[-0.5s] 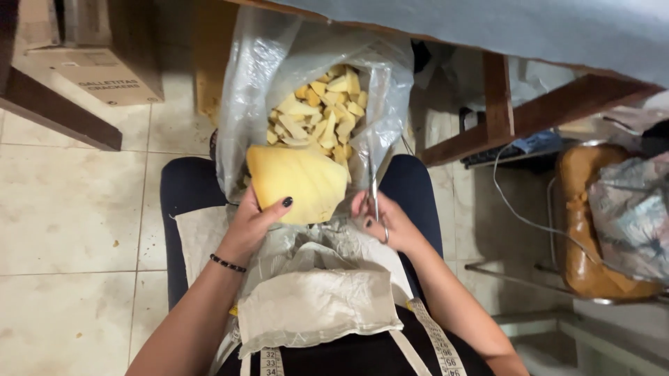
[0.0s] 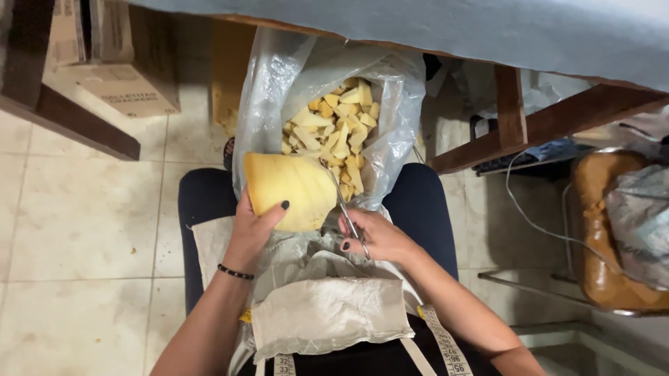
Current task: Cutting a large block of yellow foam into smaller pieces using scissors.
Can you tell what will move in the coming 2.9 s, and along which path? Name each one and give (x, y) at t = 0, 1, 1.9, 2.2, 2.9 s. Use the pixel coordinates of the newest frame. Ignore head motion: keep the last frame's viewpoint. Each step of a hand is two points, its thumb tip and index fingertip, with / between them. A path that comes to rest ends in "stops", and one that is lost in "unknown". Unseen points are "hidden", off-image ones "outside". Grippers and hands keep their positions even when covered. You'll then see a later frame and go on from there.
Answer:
large yellow foam block: (290, 190) (287, 183) (285, 181) (281, 180) (288, 184)
metal scissors: (347, 216) (341, 207) (345, 208) (341, 210) (340, 195)
left hand: (287, 203)/(271, 182) (289, 196)/(269, 184) (285, 190)/(268, 182) (284, 190)/(266, 183) (291, 194)/(270, 180)
right hand: (339, 246)/(342, 231) (329, 240)/(352, 213) (334, 228)/(350, 226) (332, 249)/(351, 226) (330, 221)/(346, 220)

